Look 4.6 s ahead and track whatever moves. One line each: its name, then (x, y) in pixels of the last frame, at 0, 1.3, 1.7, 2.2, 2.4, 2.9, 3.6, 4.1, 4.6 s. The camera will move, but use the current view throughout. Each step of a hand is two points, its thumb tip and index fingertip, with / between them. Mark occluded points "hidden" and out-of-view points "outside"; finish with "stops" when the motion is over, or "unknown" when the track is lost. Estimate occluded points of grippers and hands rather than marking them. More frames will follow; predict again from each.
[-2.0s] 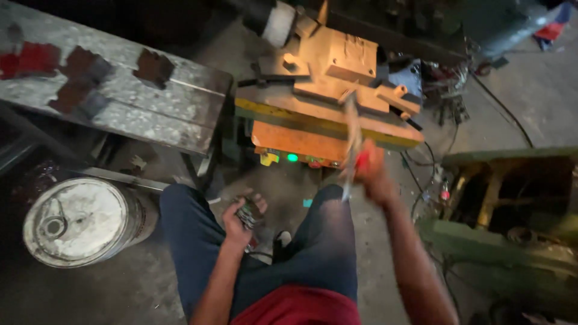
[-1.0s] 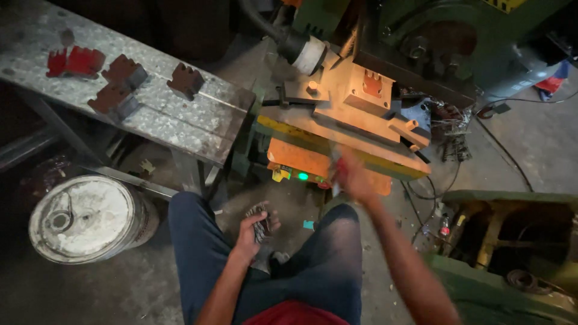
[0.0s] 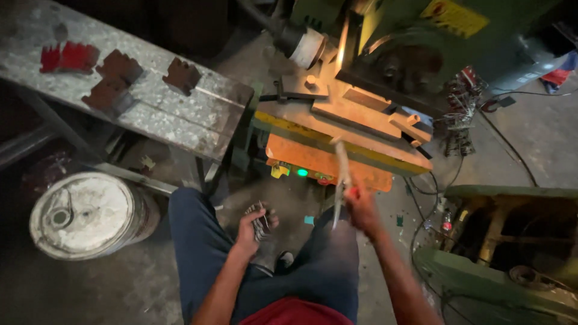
metal tongs with red handle: (344, 181) (362, 154) (363, 126) (335, 203) (315, 222) (290, 241) (379, 106) (374, 113) (308, 220)
stack of notched metal plates: (260, 221) (262, 227) (263, 226) (263, 223) (261, 218) (261, 216) (269, 222) (267, 220) (271, 215)
left hand: (263, 211)/(265, 206) (265, 214)/(266, 209) (266, 213)/(266, 210) (266, 212)/(268, 207) (263, 211)/(268, 200) (260, 207)/(264, 193) (273, 216)/(278, 202) (273, 213)/(278, 202) (275, 207)/(279, 196)
right hand: (345, 193)/(349, 173) (360, 170)/(364, 146) (357, 144)/(369, 120) (342, 219)/(337, 221) (323, 249)/(316, 227) (302, 268)/(292, 247) (370, 124)/(380, 102) (364, 127)/(374, 108) (311, 236)/(314, 214)

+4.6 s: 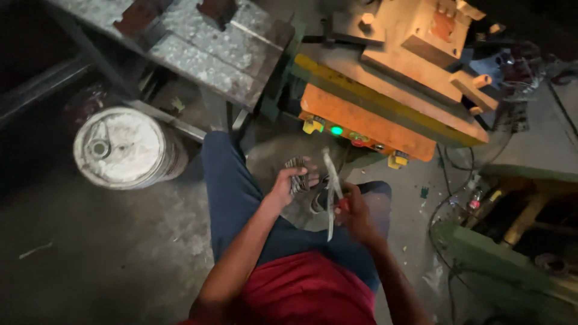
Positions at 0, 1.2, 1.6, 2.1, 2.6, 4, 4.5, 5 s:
metal tongs with red handle: (335, 188) (451, 67) (447, 64) (370, 150) (323, 200) (448, 65) (392, 160) (402, 140)
stack of notched metal plates: (298, 177) (299, 181) (297, 181) (294, 173) (284, 169) (290, 175) (297, 172) (290, 172)
left hand: (303, 170)/(308, 159) (307, 176)/(307, 166) (306, 177)/(305, 167) (305, 171)/(305, 163) (287, 160)/(292, 144) (298, 167)/(300, 154) (303, 165)/(305, 152) (298, 166)/(300, 153)
right hand: (336, 205)/(343, 182) (436, 89)/(460, 58) (427, 95)/(446, 62) (362, 179)/(377, 149) (333, 226)/(329, 205) (442, 73)/(452, 63) (393, 175)/(394, 160) (405, 153)/(410, 129)

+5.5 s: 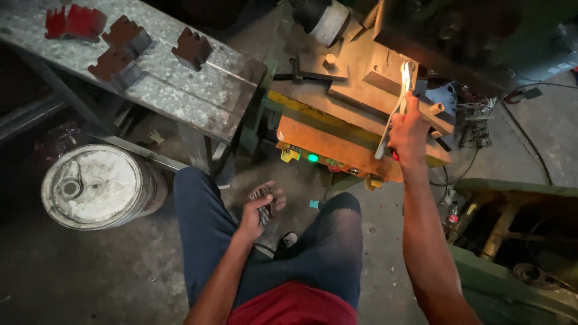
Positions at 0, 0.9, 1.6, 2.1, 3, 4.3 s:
metal tongs with red handle: (400, 104) (396, 103) (396, 96) (360, 113) (356, 68) (281, 82)
right hand: (399, 116)/(405, 94) (391, 120)/(401, 95) (389, 114)/(402, 86) (354, 135)/(369, 110) (365, 76)/(367, 85) (276, 104)/(280, 88)

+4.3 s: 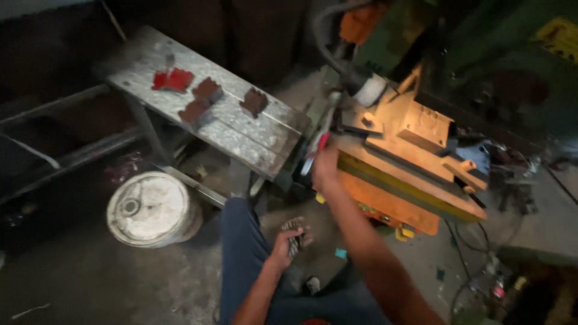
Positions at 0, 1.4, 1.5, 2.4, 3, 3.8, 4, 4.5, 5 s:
metal tongs with red handle: (321, 137) (342, 252) (333, 263) (432, 162) (342, 233) (417, 182) (425, 169) (426, 155) (414, 179)
right hand: (315, 155)/(320, 142) (342, 292)/(344, 272) (338, 305)/(334, 282) (425, 171)/(427, 170) (356, 235)/(355, 248) (416, 199)/(426, 176) (421, 183)/(430, 162) (417, 176)/(426, 157) (414, 193)/(421, 173)

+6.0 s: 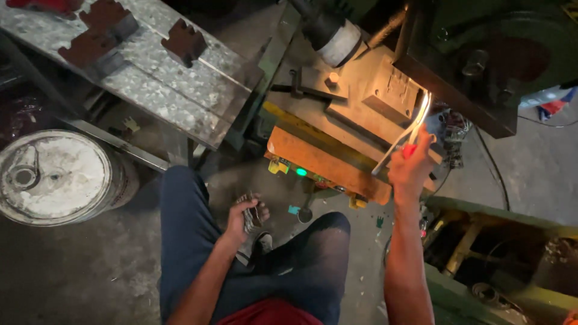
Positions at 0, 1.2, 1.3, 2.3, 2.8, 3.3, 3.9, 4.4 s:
metal tongs with red handle: (414, 129) (408, 115) (406, 115) (392, 119) (356, 187) (298, 235) (279, 240) (311, 223)
stack of notched metal plates: (251, 213) (242, 222) (241, 221) (244, 221) (247, 220) (266, 212) (249, 220) (247, 224)
left hand: (255, 201)/(257, 197) (249, 199)/(250, 196) (249, 200)/(250, 197) (249, 199)/(253, 195) (252, 198)/(257, 194) (260, 197)/(266, 184) (242, 194)/(254, 180) (237, 199)/(250, 181)
right hand: (399, 159)/(419, 130) (393, 140)/(413, 111) (387, 142)/(409, 113) (384, 137)/(410, 108) (341, 214)/(355, 192) (306, 264)/(302, 232) (289, 276)/(284, 232) (323, 249)/(310, 226)

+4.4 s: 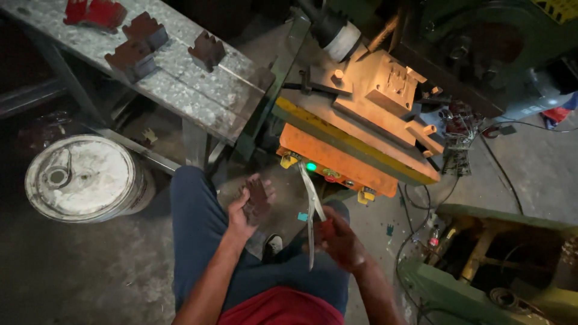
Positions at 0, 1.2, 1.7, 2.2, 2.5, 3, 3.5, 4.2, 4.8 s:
metal tongs with red handle: (314, 208) hidden (317, 252) (316, 248) (327, 265) (319, 261) (330, 264) (209, 239) (234, 231)
stack of notched metal plates: (256, 200) (227, 136) (225, 113) (231, 120) stops
left hand: (245, 191)/(256, 176) (233, 137)/(220, 118) (230, 129)/(215, 101) (330, 132)/(334, 120) (361, 112)/(361, 105) (350, 108)/(350, 106) (347, 183)/(345, 183) (221, 223)/(224, 230) (239, 236)/(241, 228)

